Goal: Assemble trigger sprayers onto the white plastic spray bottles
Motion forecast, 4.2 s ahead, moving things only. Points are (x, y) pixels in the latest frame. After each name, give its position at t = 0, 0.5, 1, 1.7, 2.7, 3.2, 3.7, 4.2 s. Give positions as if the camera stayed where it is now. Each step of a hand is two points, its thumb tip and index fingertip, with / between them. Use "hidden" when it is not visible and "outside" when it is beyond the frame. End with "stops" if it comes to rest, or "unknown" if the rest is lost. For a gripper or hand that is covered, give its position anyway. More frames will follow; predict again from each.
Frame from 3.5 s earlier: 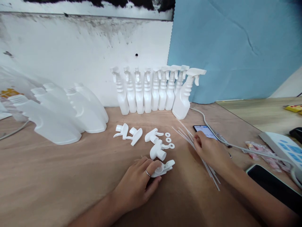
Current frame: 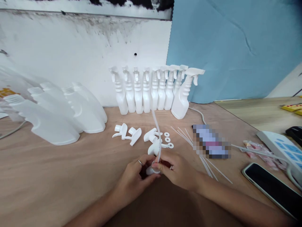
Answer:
white trigger sprayer head: (155, 169) (172, 161) (187, 144) (189, 142) (197, 138) (189, 147) (201, 138) (202, 137)
thin translucent dip tube: (159, 134) (143, 132) (166, 123) (164, 124) (162, 131) (157, 152) (165, 144) (167, 139)
white plastic bottle: (85, 114) (85, 114) (85, 114) (85, 118) (73, 164) (80, 173) (81, 171) (80, 169)
left hand: (158, 176)/(158, 165) (136, 155)/(134, 139) (102, 121)/(83, 102) (92, 118)/(67, 102) (112, 134)/(112, 131) (140, 157)/(139, 151) (137, 154)/(130, 160) (138, 154)/(128, 162)
right hand: (154, 165)/(158, 170) (173, 164)/(180, 160) (186, 146)/(196, 147) (190, 142)/(192, 140) (201, 132)/(194, 132) (195, 141)/(185, 141) (205, 130)/(198, 132) (205, 130)/(200, 130)

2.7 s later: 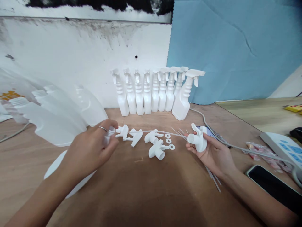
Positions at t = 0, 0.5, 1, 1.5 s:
white trigger sprayer head: (199, 139) (191, 149) (202, 139) (204, 138)
thin translucent dip tube: (163, 132) (158, 153) (166, 145) (168, 140)
white plastic bottle: (75, 165) (82, 174) (83, 172) (82, 171)
left hand: (114, 135)/(113, 132) (141, 159)/(140, 152) (138, 155)/(131, 161) (139, 155)/(129, 164)
right hand: (202, 133)/(195, 133) (197, 142)/(187, 143) (207, 131)/(199, 133) (207, 131)/(201, 131)

